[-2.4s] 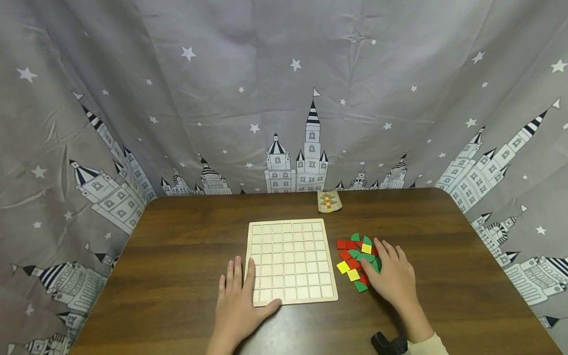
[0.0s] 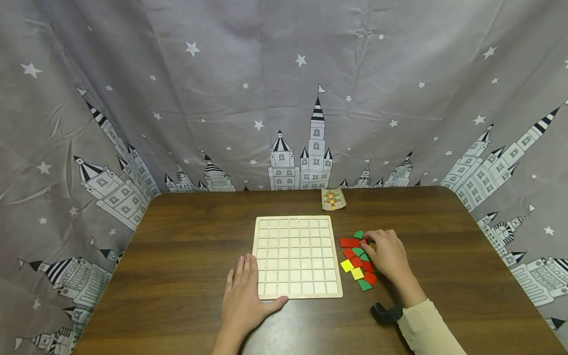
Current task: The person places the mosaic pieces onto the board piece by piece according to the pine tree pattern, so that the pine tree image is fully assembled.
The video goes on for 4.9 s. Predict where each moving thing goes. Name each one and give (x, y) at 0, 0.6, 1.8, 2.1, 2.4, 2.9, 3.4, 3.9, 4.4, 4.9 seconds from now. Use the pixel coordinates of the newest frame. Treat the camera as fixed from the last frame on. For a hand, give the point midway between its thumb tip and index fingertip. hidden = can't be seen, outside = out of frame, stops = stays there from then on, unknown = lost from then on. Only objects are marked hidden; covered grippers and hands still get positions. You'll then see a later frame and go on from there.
red triangle mosaic piece: (364, 243) (364, 242) (341, 229) (316, 220) (299, 219) (297, 221) stops
right hand: (351, 242) (348, 241) (327, 228) (303, 221) (284, 220) (281, 221) (280, 220) (280, 220) (281, 222) (284, 225)

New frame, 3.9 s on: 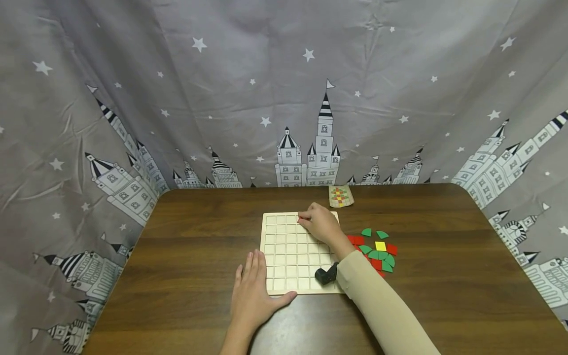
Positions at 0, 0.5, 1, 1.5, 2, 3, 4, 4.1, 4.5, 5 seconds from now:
green quarter-circle mosaic piece: (382, 234) (382, 234) (382, 234) (382, 234) (382, 233) (382, 233) (381, 230) (380, 230) (376, 225) (326, 225)
right hand: (287, 218) (287, 219) (290, 222) (318, 217) (365, 226) (369, 232) (367, 229) (367, 229) (359, 224) (310, 226)

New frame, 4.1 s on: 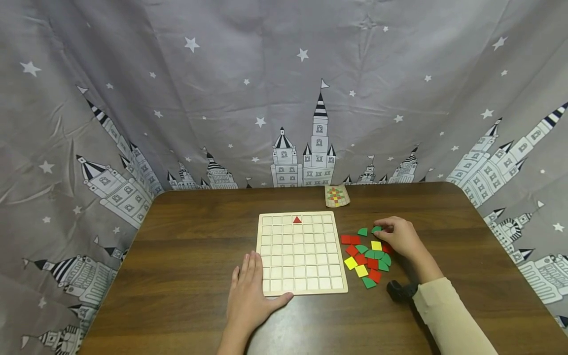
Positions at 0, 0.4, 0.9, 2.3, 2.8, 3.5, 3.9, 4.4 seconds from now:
green quarter-circle mosaic piece: (376, 230) (372, 225) (322, 225) (288, 229) stops
right hand: (363, 228) (356, 224) (306, 226) (273, 230) (273, 228) stops

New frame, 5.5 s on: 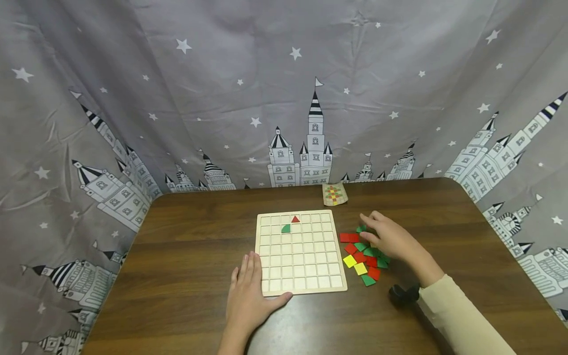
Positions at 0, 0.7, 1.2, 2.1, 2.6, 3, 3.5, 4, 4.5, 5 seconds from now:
red square mosaic piece: (386, 246) (386, 246) (385, 244) (388, 244) (388, 244) (379, 235) (332, 227) (300, 231) stops
right hand: (349, 226) (375, 241) (374, 244) (375, 247) (376, 245) (366, 237) (317, 227) (285, 231) stops

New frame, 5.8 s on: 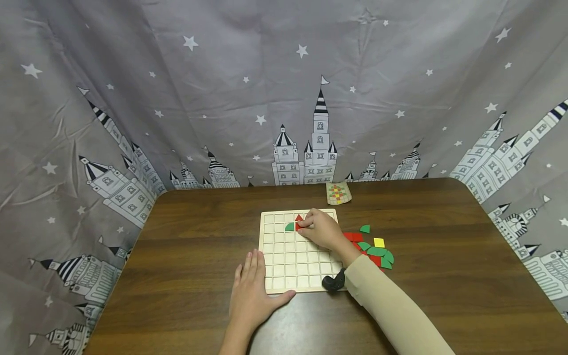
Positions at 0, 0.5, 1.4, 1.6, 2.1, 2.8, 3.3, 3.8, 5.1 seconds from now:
green quarter-circle mosaic piece: (366, 229) (366, 229) (366, 229) (366, 229) (366, 231) (365, 230) (365, 228) (329, 225) (309, 226)
right hand: (287, 228) (287, 227) (309, 223) (331, 222) (354, 230) (350, 231) (348, 228) (313, 228) (295, 226)

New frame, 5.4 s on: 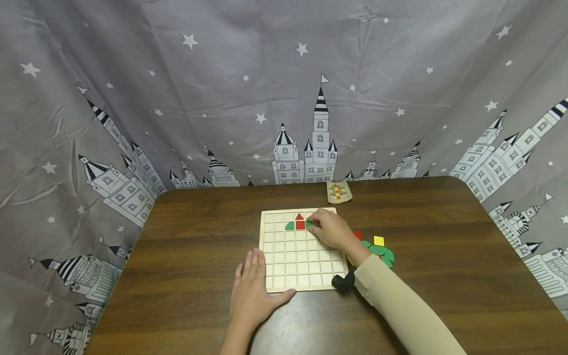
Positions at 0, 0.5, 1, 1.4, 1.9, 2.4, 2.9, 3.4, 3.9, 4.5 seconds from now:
green quarter-circle mosaic piece: (390, 254) (390, 254) (390, 254) (390, 254) (390, 254) (395, 255) (394, 250) (393, 248) (393, 248) (377, 236)
right hand: (296, 225) (297, 227) (304, 227) (335, 225) (372, 237) (383, 250) (381, 247) (379, 249) (378, 248) (360, 237)

